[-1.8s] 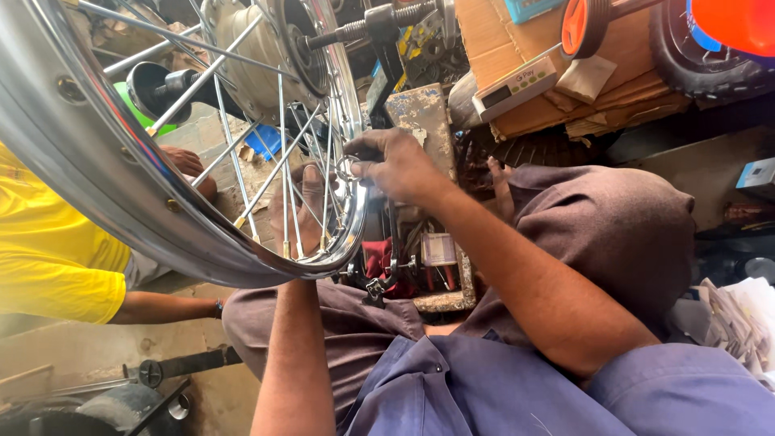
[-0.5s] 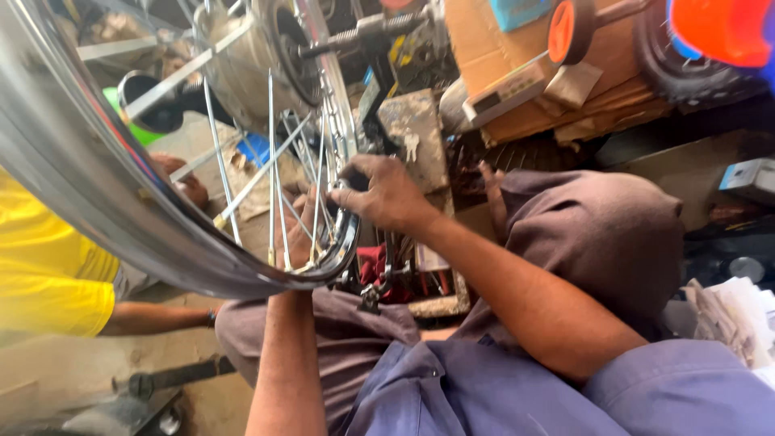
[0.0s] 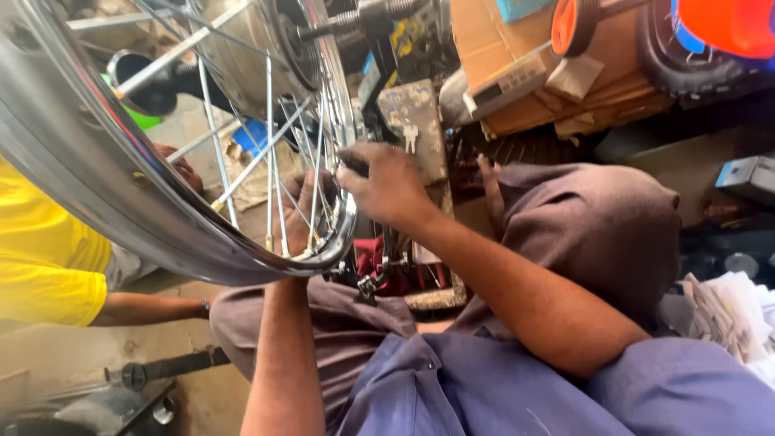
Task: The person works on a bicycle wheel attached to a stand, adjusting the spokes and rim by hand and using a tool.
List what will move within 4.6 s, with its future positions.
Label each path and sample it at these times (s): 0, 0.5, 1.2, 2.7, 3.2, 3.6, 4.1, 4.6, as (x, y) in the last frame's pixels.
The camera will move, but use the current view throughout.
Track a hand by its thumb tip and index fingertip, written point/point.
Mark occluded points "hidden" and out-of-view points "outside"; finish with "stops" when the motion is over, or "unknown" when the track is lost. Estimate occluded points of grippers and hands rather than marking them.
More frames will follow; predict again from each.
chrome spoked wheel: (200, 131) (197, 131) (197, 133) (197, 135) (199, 136) (208, 139) (220, 125) (192, 123)
small round metal spoke wrench: (338, 174) (334, 185) (331, 181) hidden (334, 191) (335, 204) (319, 220) hidden
left hand: (309, 177)/(325, 179) (307, 182)/(324, 182) (307, 182)/(327, 186) (304, 184)/(324, 184) (309, 184)/(326, 182) (293, 190)/(310, 187) (214, 220)/(226, 192) outside
right hand: (341, 174)/(342, 151) (339, 193)/(333, 172) (329, 190)/(323, 167) (327, 202)/(319, 173) (332, 197)/(323, 175) (339, 210)/(320, 192) (338, 216)/(303, 200) (294, 261)/(254, 216)

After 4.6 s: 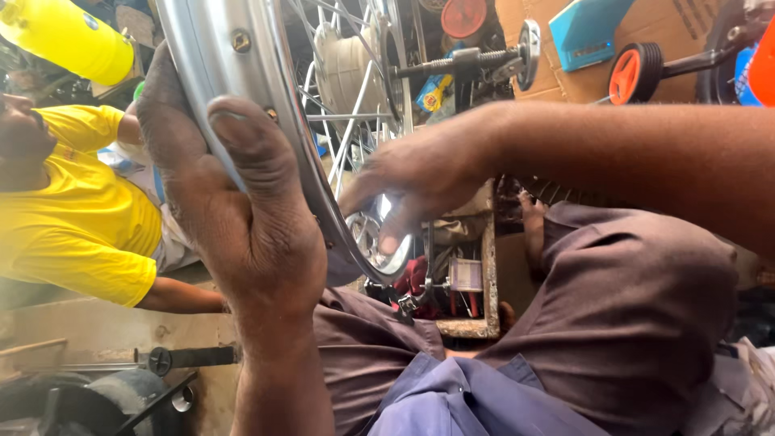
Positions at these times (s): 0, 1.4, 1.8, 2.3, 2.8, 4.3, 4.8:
chrome spoked wheel: (297, 127) (373, 141) (307, 134) (291, 166) stops
small round metal spoke wrench: hidden (469, 122) (542, 109) hidden hidden hidden hidden
left hand: (239, 127)/(213, 52) (308, 82)/(281, 43) (363, 234)/(361, 218) (366, 270)/(362, 260) (361, 266)/(362, 260) stops
right hand: (378, 262)/(335, 217) (447, 142)/(441, 103) (530, 91)/(520, 85) (451, 153)/(450, 141) (417, 175)/(434, 161) (409, 172)/(429, 159) (409, 172)/(427, 158)

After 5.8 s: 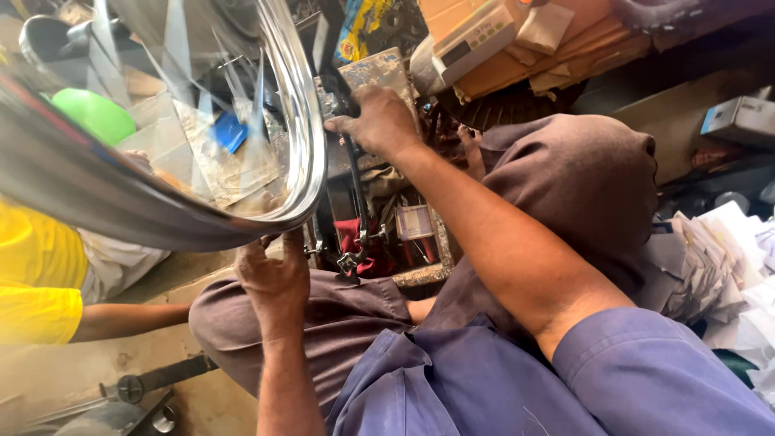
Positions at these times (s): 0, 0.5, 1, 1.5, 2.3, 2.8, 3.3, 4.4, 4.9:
chrome spoked wheel: (163, 115) (189, 101) (191, 100) (195, 91) (207, 89) (194, 80) (200, 86) (201, 92) (197, 96)

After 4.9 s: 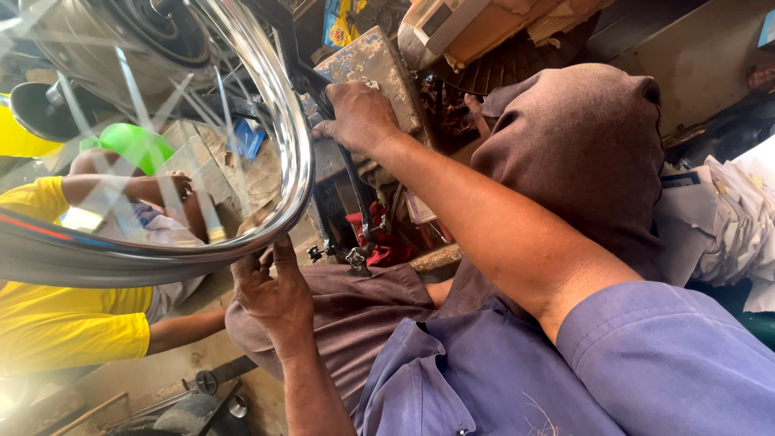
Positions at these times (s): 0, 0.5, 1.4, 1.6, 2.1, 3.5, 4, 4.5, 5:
chrome spoked wheel: (155, 133) (153, 135) (148, 135) (142, 136) (129, 151) (161, 155) (153, 188) (138, 199) (134, 198)
left hand: (281, 235)/(262, 224) (279, 234)/(255, 220) (278, 236)/(263, 224) (278, 237)/(265, 223) (263, 246)/(255, 225) (78, 351)/(150, 260) (244, 260)/(231, 245) (232, 257)/(224, 244) (231, 257)/(228, 244)
right hand: (309, 134)/(338, 113) (309, 135)/(338, 112) (310, 133)/(336, 110) (312, 132)/(335, 109) (314, 137)/(340, 118) (314, 133)/(331, 113) (308, 136)/(326, 117) (302, 137)/(319, 107) (302, 138)/(321, 110)

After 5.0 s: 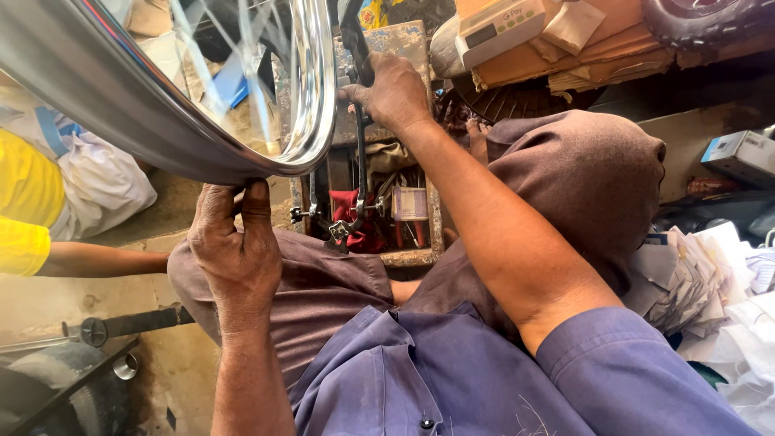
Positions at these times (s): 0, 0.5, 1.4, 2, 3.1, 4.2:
chrome spoked wheel: (182, 79) (181, 78) (181, 79) (183, 82) (219, 73) (182, 57)
left hand: (256, 179)/(256, 165) (258, 177)/(254, 163) (268, 179)/(244, 157) (270, 178)/(250, 158) (270, 178)/(247, 158) outside/(41, 75)

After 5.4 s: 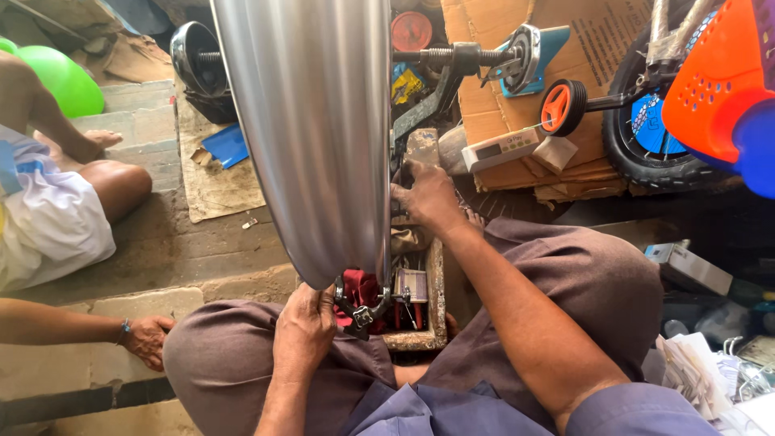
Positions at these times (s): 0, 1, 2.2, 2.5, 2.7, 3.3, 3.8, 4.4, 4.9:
chrome spoked wheel: (312, 127) (380, 94) (363, 105) stops
left hand: (330, 287)/(329, 281) (323, 280)/(323, 277) (332, 280)/(328, 293) (336, 280)/(332, 289) (338, 275)/(336, 277) (365, 271)/(360, 274) (360, 270)/(352, 282) stops
right hand: (385, 185)/(409, 164) outside (455, 251)/(446, 225) (466, 246)/(459, 223) (462, 222)/(445, 212) (411, 140)/(407, 135) (399, 163)/(414, 155) (393, 170)/(408, 160) (394, 150)/(412, 155)

